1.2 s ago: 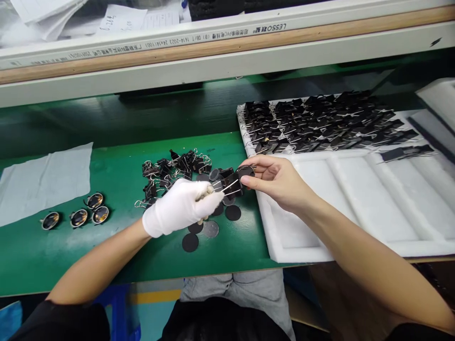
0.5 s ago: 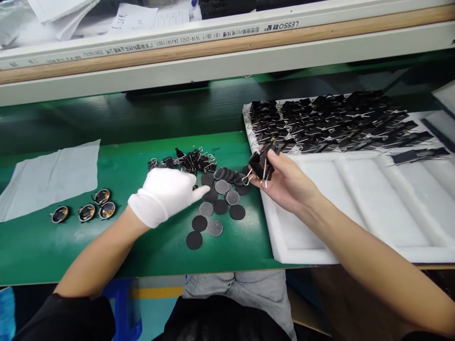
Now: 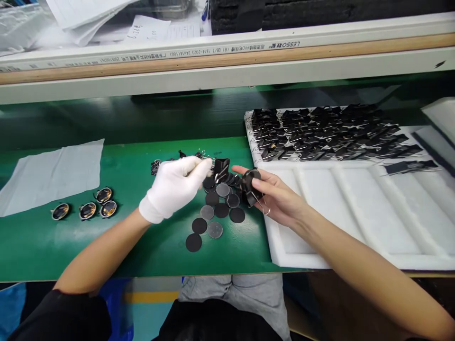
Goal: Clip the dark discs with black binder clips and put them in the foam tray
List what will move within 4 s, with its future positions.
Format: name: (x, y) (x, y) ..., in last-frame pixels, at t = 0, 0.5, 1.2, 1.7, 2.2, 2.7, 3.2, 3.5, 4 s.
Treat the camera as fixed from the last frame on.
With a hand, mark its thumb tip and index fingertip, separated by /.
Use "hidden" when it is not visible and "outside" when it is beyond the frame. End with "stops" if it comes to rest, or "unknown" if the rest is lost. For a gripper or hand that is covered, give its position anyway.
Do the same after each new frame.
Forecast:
dark discs with black binder clips: (251, 186) (244, 199) (258, 189) (263, 202) (255, 193) (255, 198) (265, 212) (265, 217) (270, 227)
black binder clip: (221, 170) (225, 190) (238, 194) (246, 207) hidden hidden hidden hidden hidden
left hand: (209, 164)/(202, 184) (225, 199)/(196, 203) (228, 199)/(210, 215) (237, 212)/(218, 226) (230, 179)/(229, 214) (234, 198)/(225, 208) (242, 220)/(244, 206) (246, 225)/(244, 215) (248, 219)/(244, 204)
right hand: (248, 181)/(240, 174) (237, 201)/(233, 197) (251, 204)/(244, 190) (257, 216)/(245, 206) (248, 196)/(237, 191) (263, 225)/(252, 157) (256, 221)/(252, 214) (257, 229)/(255, 224) (273, 238)/(275, 231)

